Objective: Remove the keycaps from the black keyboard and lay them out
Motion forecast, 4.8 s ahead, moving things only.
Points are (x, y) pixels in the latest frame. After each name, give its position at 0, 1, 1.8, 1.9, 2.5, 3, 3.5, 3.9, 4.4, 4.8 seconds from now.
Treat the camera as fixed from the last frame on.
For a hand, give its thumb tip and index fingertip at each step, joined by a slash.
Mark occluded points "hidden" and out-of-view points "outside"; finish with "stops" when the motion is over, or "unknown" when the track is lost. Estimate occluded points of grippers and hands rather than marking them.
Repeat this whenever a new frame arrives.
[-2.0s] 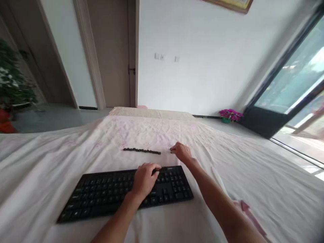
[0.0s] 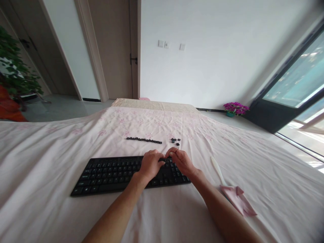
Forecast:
thin metal keycap puller: (171, 153) (171, 159) (171, 151) (180, 142) (183, 141) (180, 142) (179, 139) stops
black keycap: hidden hidden (167, 155) (176, 145) (180, 141) hidden hidden hidden hidden hidden
left hand: (164, 164)/(165, 159) (168, 159)/(168, 159) (165, 157)/(164, 145) (164, 158)/(165, 147) (163, 159)/(168, 154) stops
right hand: (170, 152)/(167, 158) (175, 156)/(169, 159) (170, 149)/(169, 152) (178, 143)/(177, 145) (182, 140)/(181, 142) (179, 143)/(178, 143) (178, 139)/(178, 140) (177, 143)/(177, 141) (177, 141)/(177, 142) (177, 140)/(177, 142)

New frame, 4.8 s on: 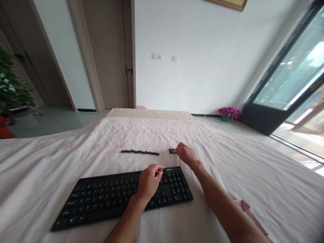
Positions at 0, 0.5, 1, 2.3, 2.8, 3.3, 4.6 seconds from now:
thin metal keycap puller: (176, 151) (176, 150) (176, 147) (174, 145) (163, 161) (160, 171) (162, 164)
left hand: (160, 172)/(165, 169) (160, 171)/(165, 169) (160, 171)/(165, 169) (153, 165)/(157, 162) (151, 174)/(156, 173) (156, 183)/(156, 183) (155, 175)/(155, 174)
right hand: (174, 150)/(175, 152) (174, 150)/(176, 151) (175, 147)/(174, 148) (170, 145)/(167, 149) (158, 165)/(153, 172) (155, 174)/(154, 184) (162, 168)/(156, 164)

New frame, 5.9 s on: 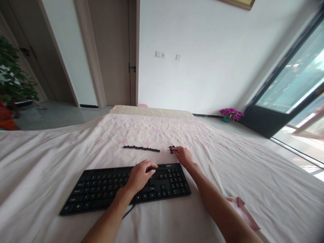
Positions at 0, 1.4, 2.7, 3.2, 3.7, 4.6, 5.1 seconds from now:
thin metal keycap puller: (176, 151) (165, 171) (173, 155) (180, 151) (180, 150) (171, 163) (169, 168)
black keycap: hidden hidden (169, 159) (176, 152) stops
left hand: (153, 171)/(158, 168) (162, 180)/(160, 176) (156, 170)/(158, 162) (154, 171)/(158, 166) (154, 171)/(158, 166) (156, 173)/(161, 170) (159, 177)/(163, 174)
right hand: (174, 151)/(172, 150) (162, 169)/(161, 178) (170, 158)/(169, 158) (179, 151)/(177, 152) (178, 149)/(177, 151) (167, 168)/(165, 172) (166, 169)/(163, 176)

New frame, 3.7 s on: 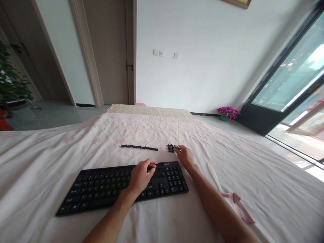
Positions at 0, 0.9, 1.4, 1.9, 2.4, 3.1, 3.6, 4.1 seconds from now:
thin metal keycap puller: (178, 148) (169, 161) (167, 166) (168, 171) (170, 163) (167, 161) (182, 150) (181, 149)
black keycap: hidden hidden hidden hidden hidden (162, 167) (178, 152) (177, 151)
left hand: (152, 169)/(156, 164) (154, 172)/(159, 168) (157, 176)/(161, 172) (165, 177)/(163, 172) (162, 170)/(162, 168) (162, 168)/(163, 165) (159, 171)/(163, 169) (159, 171)/(163, 169)
right hand: (176, 148)/(175, 149) (165, 167)/(163, 170) (164, 168)/(161, 174) (170, 169)/(166, 175) (170, 166)/(166, 166) (165, 168)/(162, 165) (181, 151)/(179, 150) (180, 151)/(178, 150)

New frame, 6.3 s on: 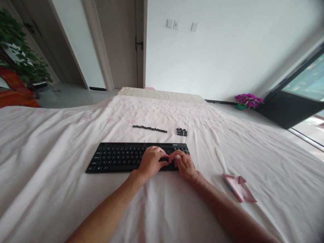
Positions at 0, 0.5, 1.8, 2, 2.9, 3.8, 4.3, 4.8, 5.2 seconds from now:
black keyboard: (140, 157) (140, 157) (139, 158) (138, 158) (141, 155) (141, 146) stops
thin metal keycap puller: (176, 157) (189, 154) (191, 135) (194, 133) (189, 132) (176, 137) (166, 150) (180, 143) (170, 137)
black keycap: hidden (171, 160) (189, 136) (191, 135) (181, 138) stops
left hand: (168, 163)/(170, 159) (172, 160)/(170, 159) (165, 157)/(170, 153) (165, 158)/(170, 155) (155, 171)/(158, 151) (157, 160)/(158, 144) (161, 157)/(162, 155) (163, 156)/(162, 153) (160, 149)/(160, 147)
right hand: (175, 154)/(171, 162) (183, 155)/(176, 160) (191, 136)/(190, 135) (194, 135)/(193, 135) (186, 131)/(186, 135) (168, 139)/(163, 148) (162, 150)/(161, 158) (172, 144)/(167, 152) (170, 140)/(165, 140)

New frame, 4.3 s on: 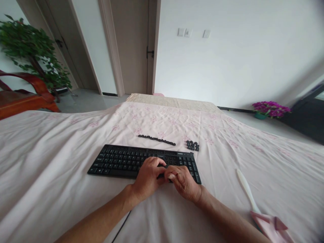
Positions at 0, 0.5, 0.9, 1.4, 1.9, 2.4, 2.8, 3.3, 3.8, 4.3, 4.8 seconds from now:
thin metal keycap puller: (175, 173) (192, 165) (180, 156) (190, 164) (178, 159) (202, 149) (202, 153) (199, 153) (198, 151) (199, 152) (206, 145)
black keycap: hidden (170, 173) (170, 169) (170, 164) (169, 160) (197, 149) (196, 153) stops
left hand: (168, 178)/(169, 176) (170, 177)/(169, 174) (167, 168)/(166, 165) (165, 160)/(169, 157) (169, 161)/(168, 151) (164, 163)/(169, 157) (172, 173)/(168, 153) (171, 185)/(168, 157) (171, 185)/(168, 157) (173, 193)/(171, 160) (171, 194)/(173, 165)
right hand: (169, 173)/(167, 181) (182, 165)/(175, 175) (179, 159)/(173, 159) (192, 166)/(189, 165) (173, 162)/(171, 160) (200, 149)/(198, 148) (199, 153)/(197, 152) (195, 154)/(194, 151) (196, 153)/(195, 152) (195, 154)/(196, 152) (206, 143)/(200, 151)

